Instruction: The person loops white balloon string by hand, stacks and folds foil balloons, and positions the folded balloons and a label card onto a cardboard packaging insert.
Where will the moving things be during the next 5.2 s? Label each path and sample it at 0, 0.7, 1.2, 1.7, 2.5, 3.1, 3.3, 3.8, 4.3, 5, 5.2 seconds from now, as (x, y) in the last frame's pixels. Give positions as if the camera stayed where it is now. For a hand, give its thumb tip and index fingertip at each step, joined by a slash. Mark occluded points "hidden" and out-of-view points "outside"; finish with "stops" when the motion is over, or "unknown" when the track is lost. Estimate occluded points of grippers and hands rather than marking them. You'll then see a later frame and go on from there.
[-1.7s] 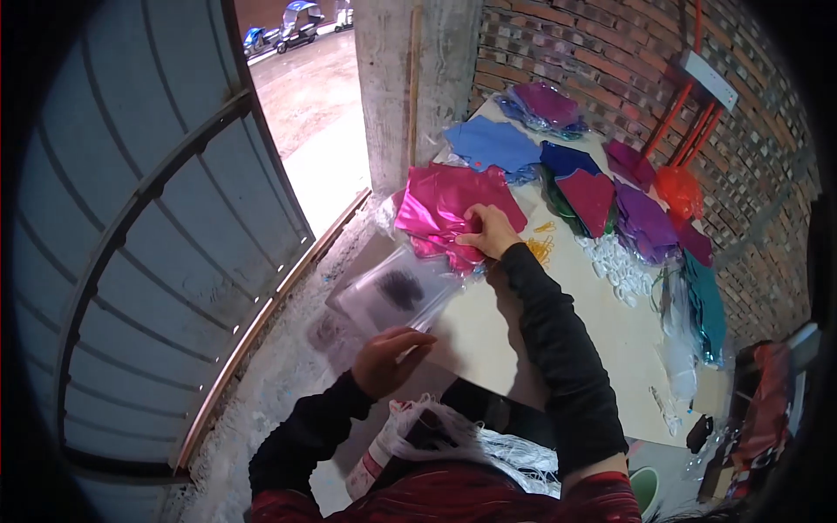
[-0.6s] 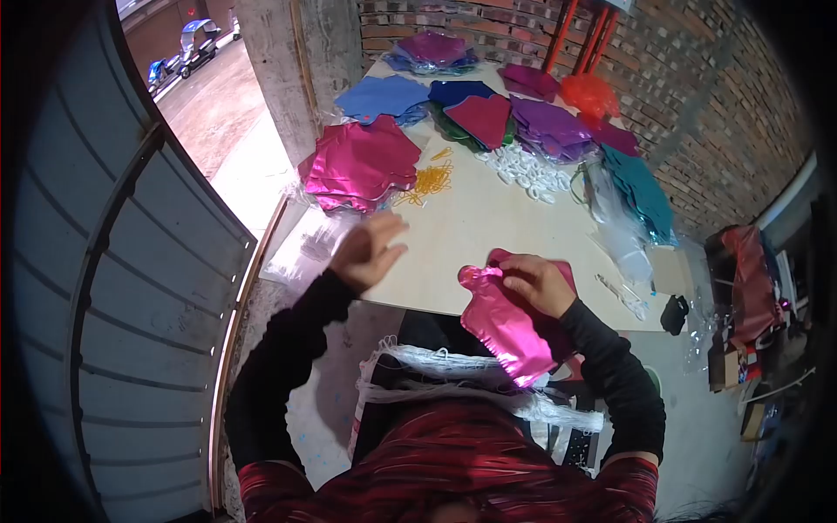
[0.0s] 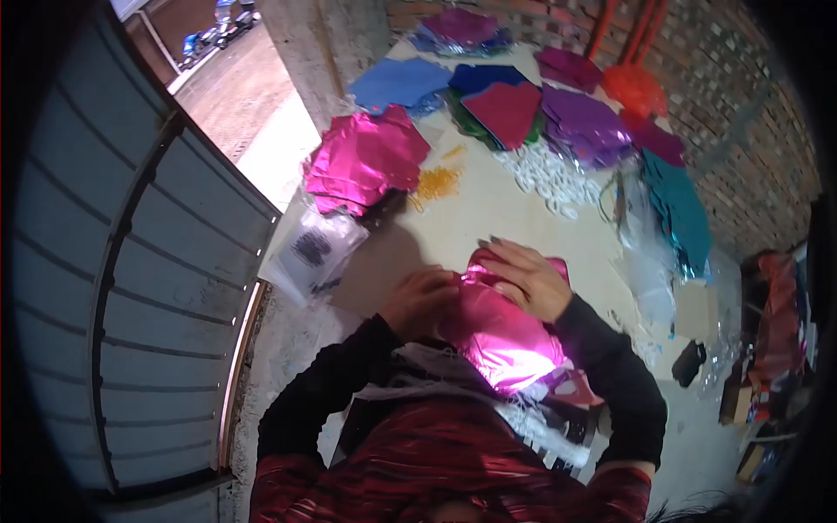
pink foil balloon: (510, 320) (509, 298) (498, 281) (483, 273) stops
light blue foil balloon: (399, 84) (399, 84) (399, 84) (389, 80) (395, 79) (395, 81) (396, 81) (397, 80) (546, 4) (498, 250) (501, 249)
left hand: (446, 309)/(455, 289) (437, 326)/(442, 289) (447, 336)/(445, 298) (354, 190)/(358, 167) (388, 102)/(381, 104) (384, 73)/(390, 95) (389, 94)/(385, 100) (388, 78)/(377, 99) (407, 109)/(406, 91) stops
right hand: (500, 289)/(489, 264) (504, 364)/(500, 310) (507, 282)/(501, 246) (388, 87)/(395, 76) (404, 73)/(404, 81) (402, 70)/(404, 79) (398, 71)/(401, 79) (393, 91)/(398, 94) outside (473, 269)/(484, 257) (481, 282)/(484, 251)

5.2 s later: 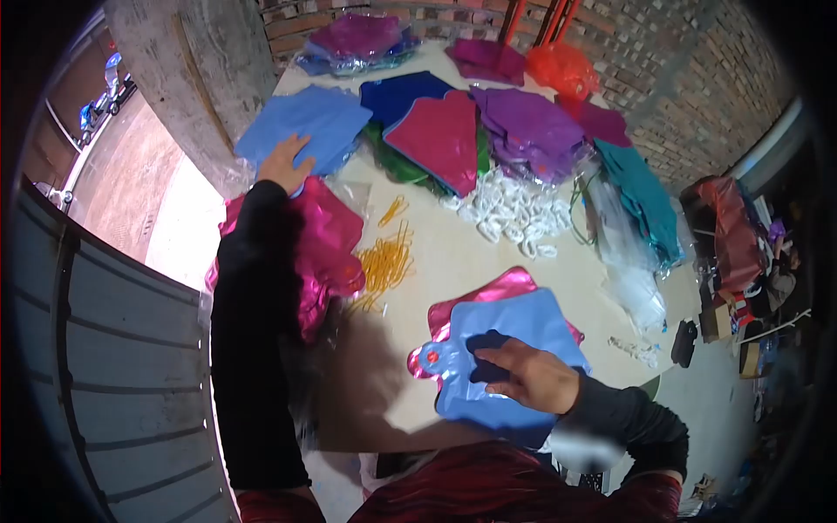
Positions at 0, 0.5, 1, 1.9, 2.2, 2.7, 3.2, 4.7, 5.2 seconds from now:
pink foil balloon: (497, 290) (497, 290) (497, 290) (495, 281) (269, 109) (232, 208) (244, 222) hidden hidden
light blue foil balloon: (507, 356) (511, 337) (511, 337) (502, 340) (343, 155) (285, 244) (323, 226) (331, 235) (331, 235)
folded stack of pink, blue and teal foil balloons: (435, 140) (435, 140) (435, 140) (435, 140) (435, 140) (437, 138) (436, 135) (515, 416) (518, 408)
left hand: (310, 160)/(307, 135) (312, 162)/(307, 137) (339, 149)/(339, 131) (474, 311)/(465, 291) (297, 186)/(283, 176) (240, 262)/(235, 253) (256, 247)/(220, 218) (486, 463)/(509, 442) (522, 473)/(531, 443)
right hand: (491, 392)/(482, 354) (406, 163)/(422, 138) (474, 154)/(485, 159) (516, 318)/(508, 275) (572, 147)/(571, 145) (478, 159)/(485, 170) (460, 164)/(469, 176) (577, 419)/(574, 410) (552, 456)/(535, 443)

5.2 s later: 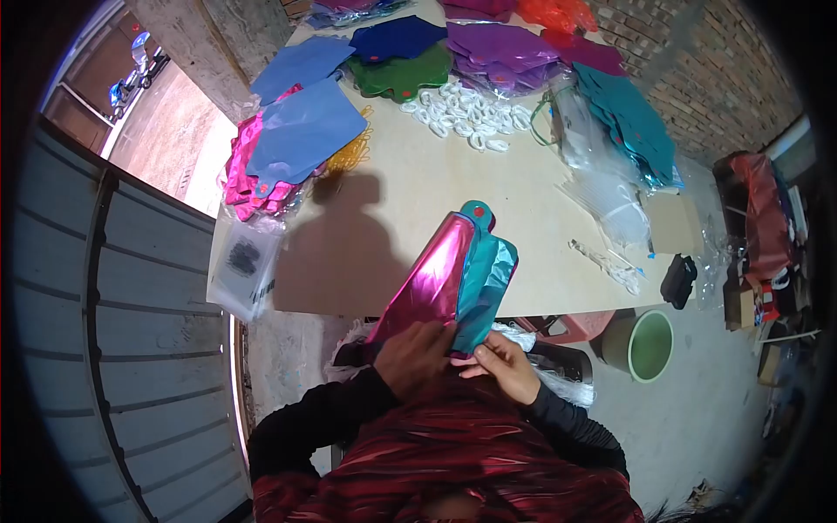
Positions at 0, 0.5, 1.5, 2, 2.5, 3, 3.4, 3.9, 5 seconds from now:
folded stack of pink, blue and teal foil balloons: (447, 288) (453, 294) (437, 275) (437, 291) (431, 281) (432, 280) stops
left hand: (444, 365)/(451, 325) (372, 322)/(403, 297) (454, 358)/(455, 277) (415, 340)/(436, 322) (412, 331)/(423, 303) (399, 337)/(403, 281) (352, 255)/(352, 229) (350, 250)/(355, 236) (355, 250)/(360, 239)
right hand: (478, 350)/(465, 334) (488, 333)/(482, 328) (443, 368)/(469, 304) (487, 334)/(477, 303) (483, 331)/(468, 304) (465, 333)/(471, 287) (460, 335)/(468, 285) (455, 335)/(462, 288) (470, 324)/(469, 281)

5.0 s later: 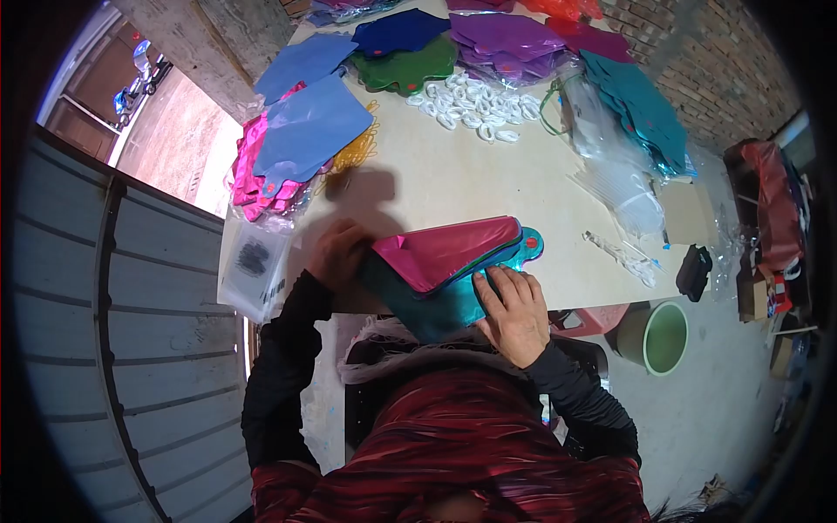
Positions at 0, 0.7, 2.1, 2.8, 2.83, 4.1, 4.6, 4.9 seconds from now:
left hand: (365, 247)/(370, 236) (469, 290)/(479, 229) (463, 285)/(474, 239) (419, 295)/(416, 266) (418, 291)/(416, 267) (411, 269)/(393, 258) (405, 264)/(391, 258) (409, 262)/(402, 262)
right hand: (483, 320)/(482, 276) (483, 321)/(484, 274) (486, 302)/(483, 289) (478, 276)/(487, 271) (478, 274)/(487, 270) (465, 315)/(475, 267) stops

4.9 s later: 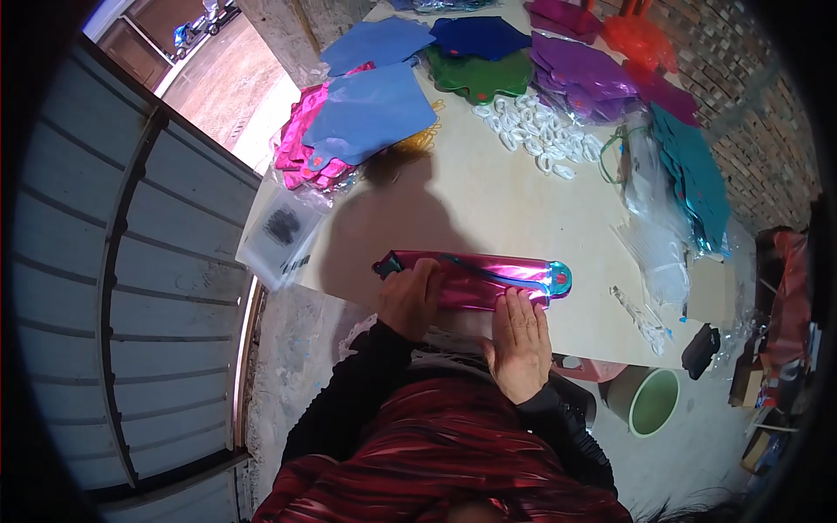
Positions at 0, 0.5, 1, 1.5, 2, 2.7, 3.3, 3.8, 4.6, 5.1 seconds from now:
folded stack of pink, blue and teal foil balloons: (473, 281) (476, 279) (479, 281) (474, 280) (471, 280) (485, 283) (469, 329) (479, 346) (481, 285) (478, 291)
left hand: (440, 274)/(434, 272) (446, 275)/(441, 271) (445, 276)/(442, 270) (435, 278)/(427, 270) (466, 347)/(465, 301) (466, 277)/(465, 254) (463, 331)/(474, 324) (464, 347)/(484, 328) (469, 313)/(471, 313) (461, 312)/(471, 320)
right hand: (486, 342)/(503, 300) (440, 345)/(468, 289) (490, 341)/(533, 287) (462, 340)/(482, 285) (464, 342)/(483, 286) (462, 340)/(484, 287) (493, 349)/(489, 328) (505, 358)/(493, 346) (498, 318)/(523, 307) (494, 342)/(490, 327)

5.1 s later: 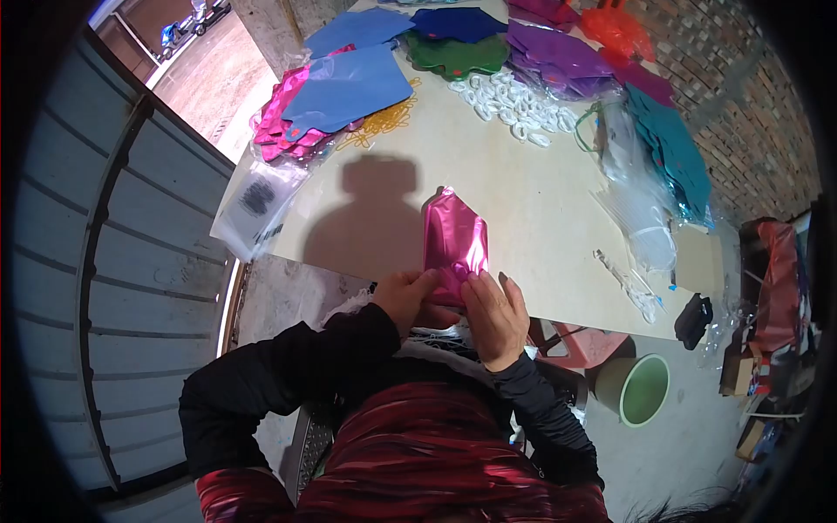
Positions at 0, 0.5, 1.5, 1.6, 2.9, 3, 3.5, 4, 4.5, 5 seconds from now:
folded stack of pink, blue and teal foil balloons: (454, 248) (449, 276) (444, 344) (442, 348) (434, 358) (435, 358) (459, 355) (461, 378) (489, 374) (500, 340)
left hand: (436, 270)/(447, 281) (426, 345)/(431, 324) (430, 359)/(437, 344) (420, 351)/(429, 343) (434, 348)/(412, 335) (431, 341)/(412, 333) (422, 363)/(442, 335) (466, 373)/(474, 349) (494, 372)/(501, 359) (497, 338)/(498, 326)
right hand: (473, 305)/(468, 287) (489, 306)/(482, 295) (451, 346)/(449, 325) (452, 346)/(446, 325) (468, 371)/(449, 368) (464, 383)/(452, 375) (485, 373)/(489, 355) (507, 380)/(495, 368) (520, 344)/(524, 345) (620, 275)/(621, 266)

